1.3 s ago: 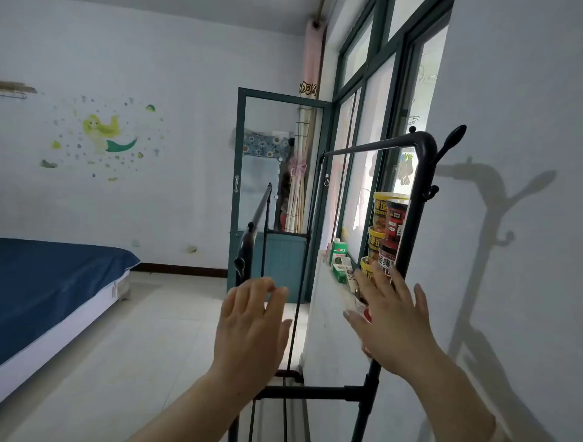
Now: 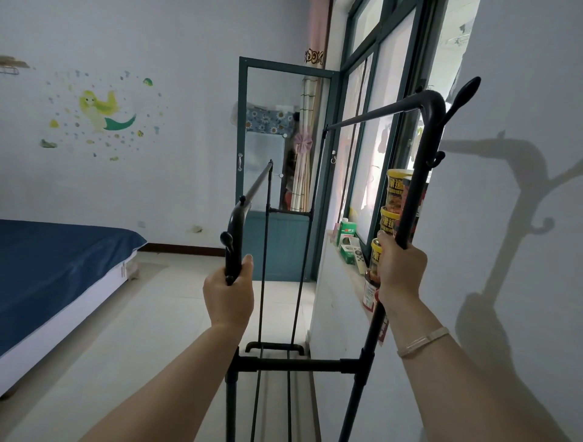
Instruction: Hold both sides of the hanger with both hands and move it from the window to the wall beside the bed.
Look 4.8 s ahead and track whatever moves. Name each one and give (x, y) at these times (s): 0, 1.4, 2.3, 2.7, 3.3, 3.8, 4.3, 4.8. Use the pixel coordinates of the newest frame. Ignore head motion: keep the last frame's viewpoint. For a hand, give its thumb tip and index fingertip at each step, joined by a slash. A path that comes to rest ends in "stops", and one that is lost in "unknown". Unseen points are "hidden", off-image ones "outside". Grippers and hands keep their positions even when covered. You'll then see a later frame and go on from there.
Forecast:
black metal clothes rack: (305, 269) (252, 223) (242, 207) (229, 199) (237, 191) (234, 186) (216, 177) (222, 174)
left hand: (248, 256)/(242, 287) (217, 222)/(220, 243) (211, 206)/(213, 224) (200, 197)/(203, 215) (212, 188)/(212, 202) (212, 184)/(211, 197) (196, 176)/(199, 186) (205, 172)/(208, 181)
right hand: (378, 232)/(380, 238) (306, 198)/(310, 213) (284, 186)/(288, 198) (270, 181)/(273, 193) (270, 174)/(271, 182) (263, 170)/(267, 178) (243, 165)/(247, 173) (247, 162)/(251, 170)

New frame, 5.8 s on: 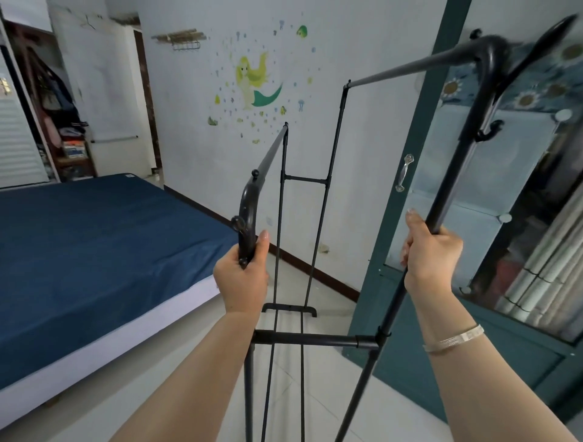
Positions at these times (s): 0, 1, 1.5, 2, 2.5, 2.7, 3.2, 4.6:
black metal clothes rack: (318, 242) (325, 204) (315, 194) (306, 185) (301, 175) (297, 173) (285, 167) (268, 155)
left hand: (266, 234)/(263, 262) (325, 185)/(326, 204) (311, 173)/(312, 190) (300, 163)/(302, 177) (303, 155)/(306, 166) (301, 153)/(304, 164) (286, 146)/(288, 158) (277, 135)/(277, 145)
right hand: (409, 209)/(415, 235) (400, 165)/(406, 179) (378, 155)/(382, 168) (359, 148)/(363, 159) (351, 139)/(355, 150) (346, 137)/(350, 148) (328, 133)/(332, 143) (303, 124)/(306, 131)

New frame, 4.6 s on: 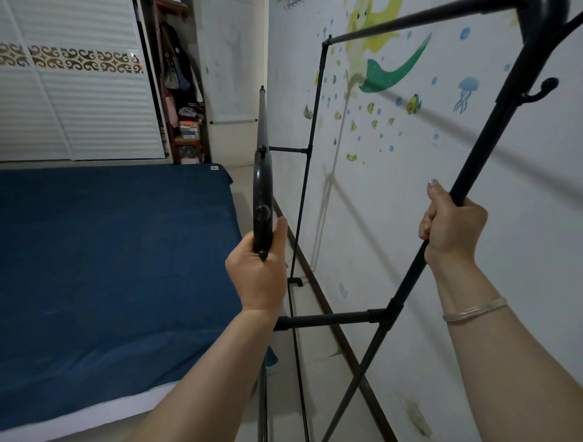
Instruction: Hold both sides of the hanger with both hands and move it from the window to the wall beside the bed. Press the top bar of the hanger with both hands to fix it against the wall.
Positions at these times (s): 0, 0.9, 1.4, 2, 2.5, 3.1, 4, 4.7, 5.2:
black metal clothes rack: (323, 219) (350, 213) (343, 217) (343, 217) (338, 205) (346, 202) (298, 146) (306, 153) (314, 157)
left hand: (283, 219)/(275, 256) (376, 216)/(374, 232) (362, 213)/(334, 183) (337, 140)/(347, 111) (346, 156)/(351, 154) (409, 179)/(401, 169) (293, 91)/(282, 79) (298, 102)/(286, 91) (311, 97)/(308, 86)
right hand: (429, 180)/(434, 214) (492, 163)/(486, 182) (454, 156)/(494, 131) (338, 123)/(370, 66) (365, 176)/(360, 153) (431, 192)/(415, 175) (287, 106)/(298, 77) (299, 111)/(303, 106) (308, 113)/(322, 94)

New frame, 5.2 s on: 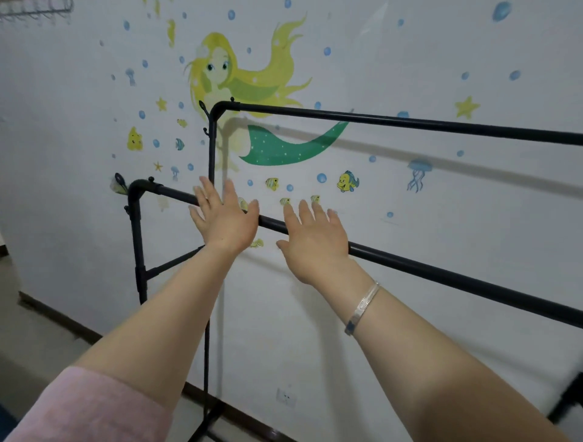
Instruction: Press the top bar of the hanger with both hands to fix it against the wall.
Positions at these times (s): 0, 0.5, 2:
black metal clothes rack: (328, 305) (373, 320) (384, 313)
left hand: (252, 200)/(226, 179) (481, 259)/(458, 225) (557, 301)/(511, 278)
right hand: (280, 234)/(289, 198) (451, 282)/(492, 220) outside

